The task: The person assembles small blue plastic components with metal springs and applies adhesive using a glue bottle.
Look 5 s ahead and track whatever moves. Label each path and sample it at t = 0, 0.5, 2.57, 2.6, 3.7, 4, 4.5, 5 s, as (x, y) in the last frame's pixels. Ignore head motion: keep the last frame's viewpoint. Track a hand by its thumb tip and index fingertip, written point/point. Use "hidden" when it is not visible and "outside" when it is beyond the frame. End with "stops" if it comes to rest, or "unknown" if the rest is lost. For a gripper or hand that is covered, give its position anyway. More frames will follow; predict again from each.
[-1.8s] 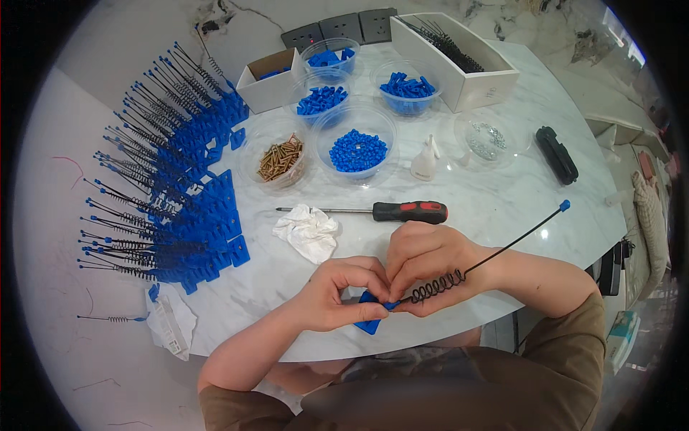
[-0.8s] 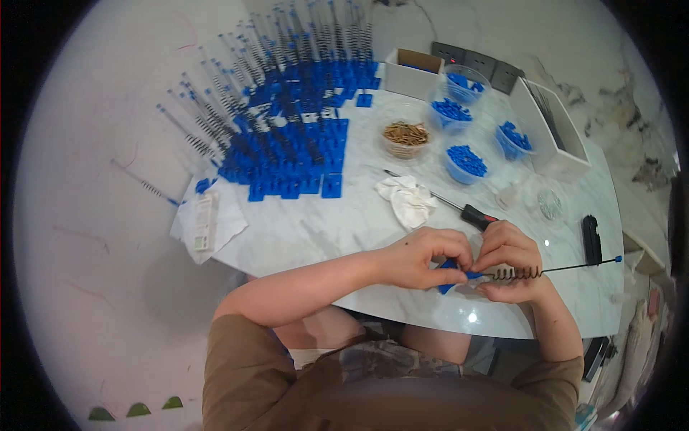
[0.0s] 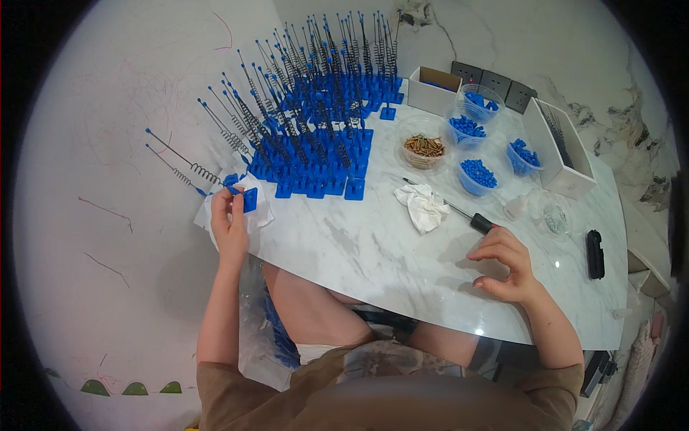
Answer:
black spring antenna on blue base: (206, 173) (240, 158) stops
left hand: (240, 198)/(241, 194) (256, 188)/(253, 187) (260, 189)/(255, 187) (260, 189)/(255, 186) (292, 236)/(285, 224) (336, 244)/(331, 228) (456, 219)/(467, 204) (468, 239)/(476, 230)
right hand: (475, 285)/(476, 259) (471, 290)/(471, 266) (470, 288)/(471, 273) (469, 288)/(471, 273) (457, 285)/(459, 280) (456, 279)/(453, 273) (460, 281)/(452, 272) (464, 280)/(461, 270)

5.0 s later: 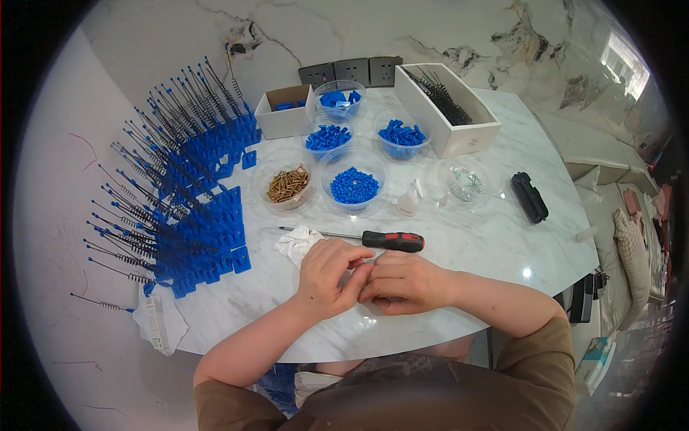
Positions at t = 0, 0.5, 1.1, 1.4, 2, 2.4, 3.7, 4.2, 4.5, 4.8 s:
blue plate with round hole: hidden hidden hidden hidden hidden hidden (355, 80) (339, 317) (336, 278) (329, 268)
blue slotted base plate: hidden hidden hidden hidden hidden hidden (370, 81) (371, 207) (369, 296) (368, 287)
left hand: (364, 263)/(367, 253) (366, 271)/(372, 256) (364, 259)/(367, 249) (369, 258)/(370, 247) (365, 255)/(367, 246) (361, 255)/(364, 249) (349, 253)/(347, 237) (301, 230)/(289, 207) stops
right hand: (381, 303)/(369, 298) (387, 292)/(375, 285) (283, 105)/(285, 100) (296, 118)/(292, 115) (295, 111)/(289, 108) (326, 68)/(333, 69) (352, 72)/(352, 63) (344, 320)/(344, 307) (341, 283)/(338, 269) (345, 273)/(339, 260)

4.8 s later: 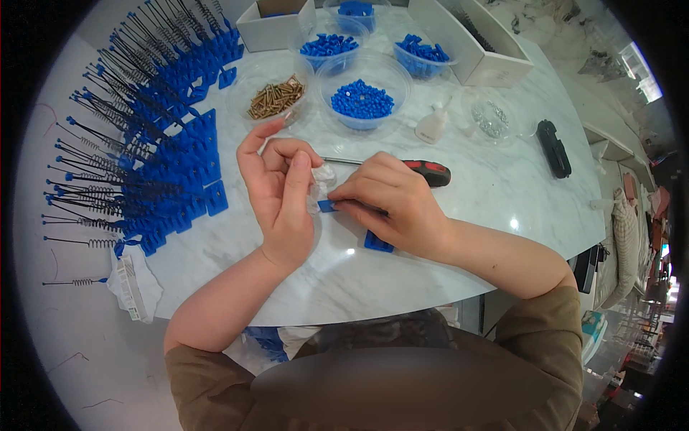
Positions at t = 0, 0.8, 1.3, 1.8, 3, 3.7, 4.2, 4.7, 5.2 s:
blue plate with round hole: (328, 206) (369, 181) (356, 176) (380, 188) (356, 177) (371, 180) (378, 189) stops
translucent white glue bottle: (432, 126) (432, 126) (432, 126) (432, 126) (432, 123) (418, 144) (424, 157) (431, 159) (434, 158)
left hand: (301, 156)/(280, 119) (368, 210)/(349, 156) (353, 206)/(348, 175) (376, 217)/(367, 153) (362, 206)/(334, 156) (371, 211)/(351, 158) (377, 219)/(362, 165) (379, 226)/(365, 167) (380, 226)/(368, 165)
right hand: (349, 212)/(342, 196) (400, 160)/(382, 145) (393, 176)/(386, 162) (393, 167)/(393, 170) (436, 141)/(451, 122) (420, 167)/(406, 132) (439, 166)/(422, 139) (441, 170)/(425, 141) (445, 168)/(428, 139)

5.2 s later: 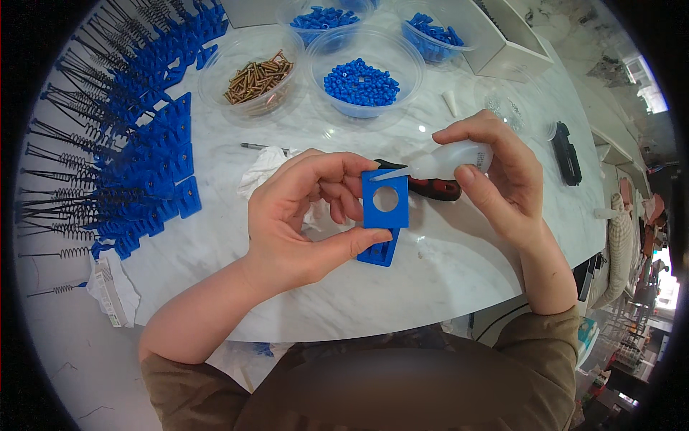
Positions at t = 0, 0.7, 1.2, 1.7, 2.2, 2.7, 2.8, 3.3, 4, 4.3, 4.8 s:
translucent white glue bottle: (452, 162) (462, 160) (477, 162) (455, 168) (470, 158) (474, 155) (478, 158) (484, 155) (476, 158) (480, 162) (481, 165)
right hand: (462, 173)/(446, 137) (468, 176)/(455, 139) (482, 178)/(473, 137) (464, 181)/(450, 147) (477, 173)/(465, 136) (481, 170)/(467, 134) (485, 172)/(472, 133) (489, 171)/(481, 126) (478, 173)/(470, 134) (481, 176)/(472, 136) (484, 178)/(474, 139)

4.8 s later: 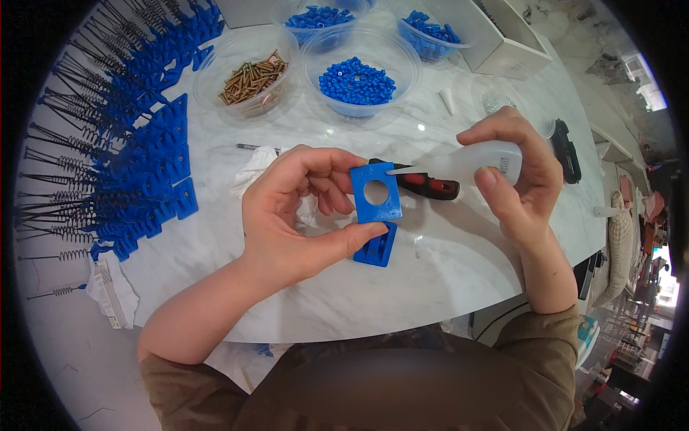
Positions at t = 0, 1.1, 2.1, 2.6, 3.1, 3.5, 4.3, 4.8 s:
translucent white glue bottle: (479, 164) (493, 165) (464, 176) (467, 178) (472, 201) (468, 205) (478, 200) (483, 191)
right hand: (482, 177)/(472, 137) (493, 180)/(487, 132) (465, 189)/(455, 149) (466, 192)/(458, 151) (473, 212)/(466, 167) (470, 217)/(459, 178) (480, 214)/(471, 172) (487, 206)/(477, 163)

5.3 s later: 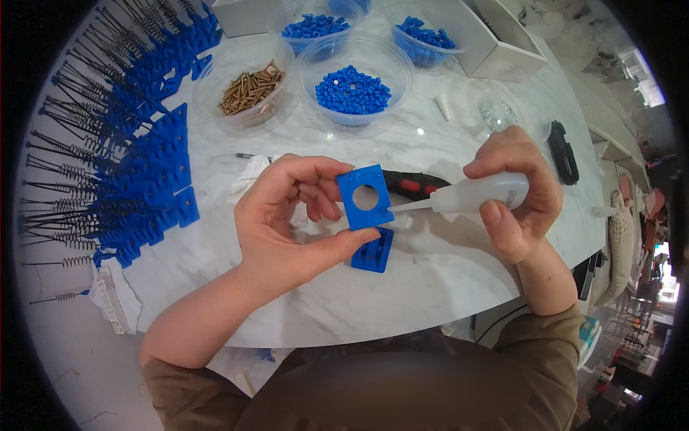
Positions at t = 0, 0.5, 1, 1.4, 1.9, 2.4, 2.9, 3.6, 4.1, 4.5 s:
blue plate with round hole: (365, 197) (369, 199) (370, 200) (370, 198) (366, 201) (358, 200) (360, 201) (360, 208) (384, 235) (382, 228)
translucent white glue bottle: (482, 194) (467, 203) (459, 207) (470, 190) (507, 117) (439, 130) (428, 108) stops
left hand: (369, 235)/(341, 168) (370, 236)/(347, 170) (365, 242)/(346, 171) (366, 238)/(345, 171) (367, 236)/(342, 173) (361, 231)/(336, 173) (363, 235)/(339, 176) (362, 240)/(337, 176) (371, 265)/(366, 190) (379, 265)/(377, 174)
right hand: (484, 209)/(476, 166) (472, 215)/(461, 177) (458, 220)/(447, 187) (469, 208)/(464, 162) (500, 141)/(490, 89) (423, 146)/(425, 115) (416, 130)/(426, 90) (447, 188)/(427, 152) (421, 229)/(363, 217) (420, 228)/(359, 206)

